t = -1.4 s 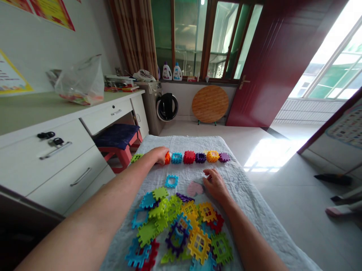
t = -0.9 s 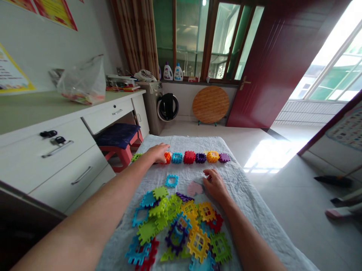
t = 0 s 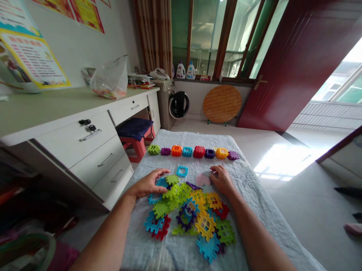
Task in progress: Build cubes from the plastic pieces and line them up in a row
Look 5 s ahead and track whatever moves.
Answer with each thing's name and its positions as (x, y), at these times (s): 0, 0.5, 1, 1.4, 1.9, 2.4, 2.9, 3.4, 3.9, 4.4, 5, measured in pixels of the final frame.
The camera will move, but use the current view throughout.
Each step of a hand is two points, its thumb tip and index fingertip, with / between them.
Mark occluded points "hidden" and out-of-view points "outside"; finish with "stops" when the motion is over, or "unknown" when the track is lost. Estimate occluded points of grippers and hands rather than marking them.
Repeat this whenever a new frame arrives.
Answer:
light blue solid square tile: (162, 183) (171, 182) (176, 185) (175, 179) (183, 172) (183, 172) (184, 173) (191, 175) (191, 176) (208, 162) (200, 172)
light blue square frame tile: (182, 172) (182, 172) (182, 172) (185, 171) (198, 173) (199, 172) (198, 171) (198, 170) (199, 172) (201, 173) (199, 175)
lime green solid square tile: (173, 180) (181, 182) (184, 187) stops
left hand: (167, 187)/(170, 171) (177, 190)/(180, 174) (184, 194)/(188, 179) (184, 186)/(184, 171) (177, 170)/(179, 168) (173, 171)/(175, 167) (164, 167)/(165, 165) (165, 167)/(166, 166) stops
right hand: (212, 175)/(209, 170) (212, 175)/(209, 169) (199, 179)/(189, 173) (193, 180)/(183, 176) (203, 169)/(199, 166) (199, 174)/(196, 166) (191, 177)/(188, 177) (195, 171)/(194, 166) (189, 182)/(189, 171) (204, 164)/(206, 157) (199, 179)/(200, 167)

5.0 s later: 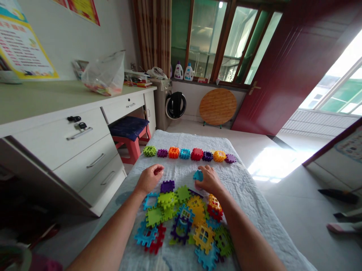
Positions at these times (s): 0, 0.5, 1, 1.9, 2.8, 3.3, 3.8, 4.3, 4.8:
light blue solid square tile: (198, 175) (191, 157) (184, 150) stops
light blue square frame tile: (197, 178) (190, 159) (184, 152) (185, 153) hidden hidden hidden hidden hidden
dark purple solid square tile: (167, 186) (167, 186) (167, 186) (167, 186) (167, 186) (168, 186) (171, 182) (175, 178) (175, 178)
purple triangle tile: (195, 193) (195, 193) (195, 193) (195, 193) (201, 184) stops
left hand: (164, 171)/(164, 170) (163, 171)/(165, 170) (162, 170)/(164, 169) (163, 171)/(165, 170) (163, 172)/(163, 171) (166, 196)/(171, 182) unknown
right hand: (197, 183)/(198, 171) (190, 165)/(189, 154) (184, 155)/(182, 146) (185, 155)/(184, 142) (205, 182)/(203, 175) (201, 184)/(199, 180) (201, 184)/(199, 181) (200, 183)/(198, 178) (179, 185)/(172, 172)

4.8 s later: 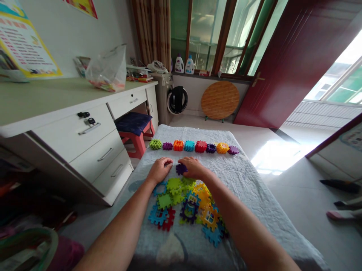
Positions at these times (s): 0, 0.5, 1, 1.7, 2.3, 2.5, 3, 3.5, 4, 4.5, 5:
dark purple solid square tile: (181, 169) (192, 163) (191, 164) (191, 164) (191, 165) (190, 163) (190, 164) (213, 147) stops
dark purple square frame tile: (189, 211) (189, 211) (185, 216) (194, 159) (192, 162) (191, 160) (190, 162) (213, 145) stops
right hand: (185, 174)/(178, 163) (194, 168)/(190, 160) (186, 234)/(184, 213) (196, 162)/(194, 158) (192, 169)/(194, 161) (193, 166)/(191, 156) (192, 169)/(190, 161) (214, 153)/(212, 144) (214, 150)/(211, 144) (212, 151)/(209, 145) (215, 170)/(212, 161)

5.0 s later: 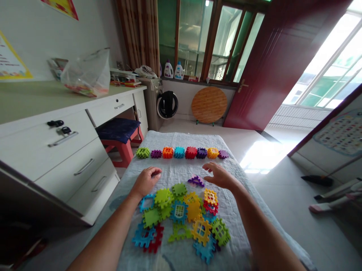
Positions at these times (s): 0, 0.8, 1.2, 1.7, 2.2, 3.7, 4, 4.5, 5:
lime green solid square tile: (179, 190) (179, 190) (179, 190) (191, 175) (184, 178) hidden hidden hidden hidden
lime green window tile stack: (163, 198) (163, 198) (163, 198) (163, 198) (163, 198) (175, 188) (176, 183) (180, 177) (180, 177)
right hand: (206, 177)/(202, 168) (205, 176)/(199, 173) (186, 188)/(183, 180) (188, 180)/(189, 171) (191, 181)/(186, 184) (172, 193)/(175, 183) (174, 188)/(175, 177) (180, 183)/(179, 172) (180, 183)/(177, 169)

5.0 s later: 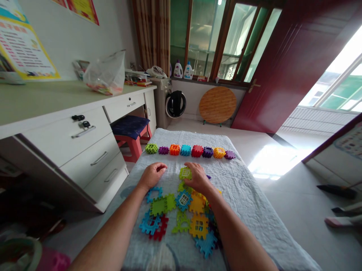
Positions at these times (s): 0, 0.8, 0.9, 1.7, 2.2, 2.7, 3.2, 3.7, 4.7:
lime green window tile stack: (186, 174) (178, 177) (177, 177) (176, 169) (180, 176) stops
left hand: (166, 169)/(167, 168) (171, 176)/(172, 168) (173, 181)/(174, 169) (175, 175)/(173, 165) (181, 185)/(181, 170) (180, 181)/(181, 168) (180, 182)/(181, 169) (181, 182)/(181, 169) (182, 184)/(181, 168)
right hand: (185, 180)/(183, 165) (183, 182)/(179, 170) (182, 183)/(179, 168) (200, 164)/(201, 154) (191, 174)/(188, 167) (182, 183)/(181, 168) stops

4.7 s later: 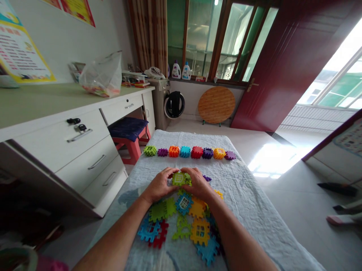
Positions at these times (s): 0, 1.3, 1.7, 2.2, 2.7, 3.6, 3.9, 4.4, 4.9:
lime green window tile stack: (180, 179) (180, 181) (180, 181) (181, 180) (179, 182) (179, 181) (168, 174) stops
left hand: (182, 187)/(181, 171) (181, 189)/(182, 172) (181, 188)/(181, 173) (181, 189)/(182, 171) (181, 190)/(181, 174) (179, 188)/(180, 174) (167, 181)/(169, 169) stops
right hand: (183, 187)/(180, 172) (182, 189)/(179, 175) (182, 190)/(179, 175) (182, 189)/(179, 173) (182, 190)/(179, 174) (184, 188)/(180, 172) (198, 169)/(198, 158) (209, 157)/(209, 150) (218, 174)/(216, 173)

